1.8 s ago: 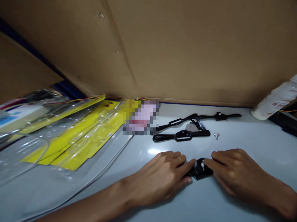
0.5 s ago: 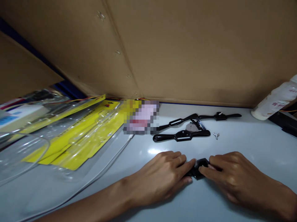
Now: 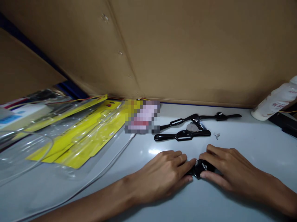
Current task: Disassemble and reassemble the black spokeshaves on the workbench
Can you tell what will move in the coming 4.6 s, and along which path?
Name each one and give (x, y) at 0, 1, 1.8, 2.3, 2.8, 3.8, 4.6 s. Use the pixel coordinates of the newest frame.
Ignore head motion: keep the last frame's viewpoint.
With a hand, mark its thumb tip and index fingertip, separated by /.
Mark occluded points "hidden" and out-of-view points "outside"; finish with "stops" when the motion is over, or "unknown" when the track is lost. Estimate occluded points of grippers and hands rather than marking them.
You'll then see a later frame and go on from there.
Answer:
black spokeshave body: (200, 170) (203, 168) (193, 147) (202, 169) (207, 186) stops
black spokeshave body: (220, 117) (220, 117) (230, 125) (231, 125) (212, 135) (198, 160) (194, 161)
slotted steel blade: hidden (203, 163) (196, 153) (191, 147) stops
black cap plate: (203, 168) (200, 141) stops
black cap plate: (221, 116) (221, 116) (231, 124) (231, 123) (212, 133) (199, 159) (195, 159)
silver wing screw: (204, 166) (201, 141) stops
silver wing screw: (220, 113) (220, 114) (232, 121) (233, 121) (212, 129) (200, 155) (201, 155)
left hand: (192, 176)/(194, 165) (189, 172)/(201, 163) (183, 153)/(190, 144) (181, 172)/(197, 170) (195, 192)/(205, 185) (189, 166)/(194, 160) (189, 166)/(189, 166)
right hand: (202, 171)/(200, 164) (228, 124)/(223, 117) (241, 132)/(239, 131) (241, 131)/(238, 132) (226, 141)/(220, 139) (199, 155)/(208, 161) (201, 153)/(207, 161)

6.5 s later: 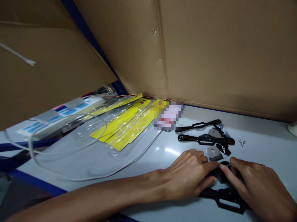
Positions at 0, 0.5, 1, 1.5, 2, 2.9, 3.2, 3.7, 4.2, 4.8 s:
black spokeshave body: (223, 171) (223, 163) (225, 164) (217, 167) (221, 170) stops
black cap plate: (224, 169) (224, 162) (226, 163) (219, 167) (223, 170) stops
silver wing screw: (228, 162) (227, 160) (229, 164) (226, 166) (224, 167) (225, 169) (224, 168) (225, 169) stops
left hand: (213, 181)/(213, 172) (210, 175)/(215, 163) (210, 174)/(221, 159) (212, 170)/(220, 164) (211, 172)/(211, 169) (211, 174)/(211, 168) (209, 176)/(210, 168) stops
right hand: (224, 164)/(232, 177) (221, 162)/(229, 178) (229, 163)/(239, 179) (230, 167)/(219, 161) (236, 170)/(224, 176) (241, 174)/(229, 179) (244, 174)/(227, 177) (242, 172)/(227, 170) (231, 172)/(223, 167) (231, 172)/(225, 172)

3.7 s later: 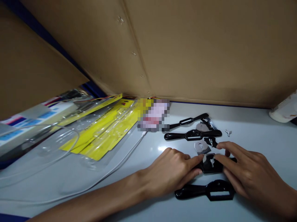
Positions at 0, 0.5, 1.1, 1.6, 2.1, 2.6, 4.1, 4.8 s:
slotted steel blade: (207, 158) (206, 159) (208, 158) (208, 157) (208, 159) (216, 150) (220, 147) (220, 147)
black cap plate: (213, 163) (213, 163) (213, 163) (213, 163) (212, 164) (216, 144) (216, 150) (216, 150)
silver wing screw: (213, 162) (212, 162) (214, 162) (215, 160) (212, 164) (220, 143) (217, 146) (217, 146)
right hand: (228, 162)/(215, 162) (218, 164)/(211, 159) (218, 164)/(213, 164) (220, 162)/(207, 159) (216, 160)/(206, 157) (217, 145)/(212, 142) unknown

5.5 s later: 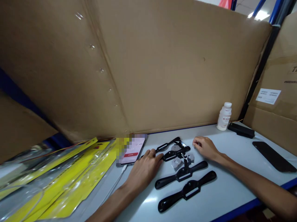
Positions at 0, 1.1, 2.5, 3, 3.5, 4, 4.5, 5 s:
black spokeshave body: (191, 189) (191, 191) (181, 171) (179, 173) (181, 174) (182, 177) stops
black spokeshave body: (184, 174) (184, 174) (176, 157) stops
black spokeshave body: (171, 155) (177, 155) (198, 142) stops
black spokeshave body: (163, 147) (170, 146) (187, 136) stops
slotted steel blade: (177, 163) (177, 165) (174, 152) stops
slotted steel blade: (190, 158) (190, 158) (190, 158) (190, 158) (190, 158) (190, 158) (190, 158) (209, 157)
black cap plate: (187, 162) (187, 162) (187, 162) (187, 162) (208, 156) (193, 158) (190, 160) (190, 160)
left hand: (161, 158)/(164, 157) (179, 189)/(194, 178) (169, 169)/(176, 163) (170, 176)/(177, 171) (173, 179)/(180, 171) (176, 183)/(181, 174) (175, 182)/(182, 175) (171, 189)/(186, 177)
right hand: (195, 143)/(193, 147) (175, 153)/(173, 144) unknown

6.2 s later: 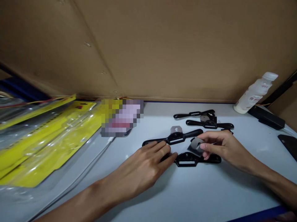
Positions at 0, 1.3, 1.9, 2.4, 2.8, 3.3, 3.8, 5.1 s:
black spokeshave body: (187, 160) (189, 167) stops
slotted steel blade: (196, 147) (187, 162) stops
black cap plate: (196, 144) (196, 144) (196, 144) (195, 143) (195, 142) (199, 143) (200, 143) (190, 166)
left hand: (168, 159)/(175, 159) (170, 165)/(178, 164) (176, 169)/(182, 160) (175, 169)/(182, 160) (174, 168)/(181, 162) (173, 169)/(181, 163) (172, 170)/(181, 163) (174, 168)/(182, 163)
right hand: (198, 146)/(195, 145) (191, 158)/(193, 162) (208, 136)/(212, 149) (204, 142)/(198, 143) (201, 145)/(199, 145) (202, 146)/(203, 148) (204, 147)/(197, 140) (190, 160)/(189, 164)

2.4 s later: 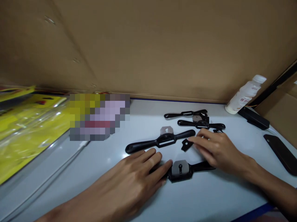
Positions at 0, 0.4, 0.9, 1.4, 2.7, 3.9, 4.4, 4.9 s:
black cap plate: (187, 144) (187, 143) (191, 144) (193, 144) (181, 170) stops
silver wing screw: (208, 140) (208, 140) (208, 140) (208, 140) (208, 140) (208, 143) (194, 145) (176, 162)
left hand: (165, 175)/(172, 164) (163, 174)/(171, 166) (162, 175)/(171, 167) (161, 176)/(171, 167) (163, 173)/(172, 167) (157, 176)/(178, 169) (164, 176)/(177, 167) (166, 177)/(176, 169)
right hand: (197, 143)/(190, 144) (193, 147)/(191, 146) (195, 147)/(195, 150) (197, 148)/(189, 141) (182, 164)/(180, 168) (213, 144)/(210, 146) (194, 146)/(190, 148) (179, 161)/(177, 168)

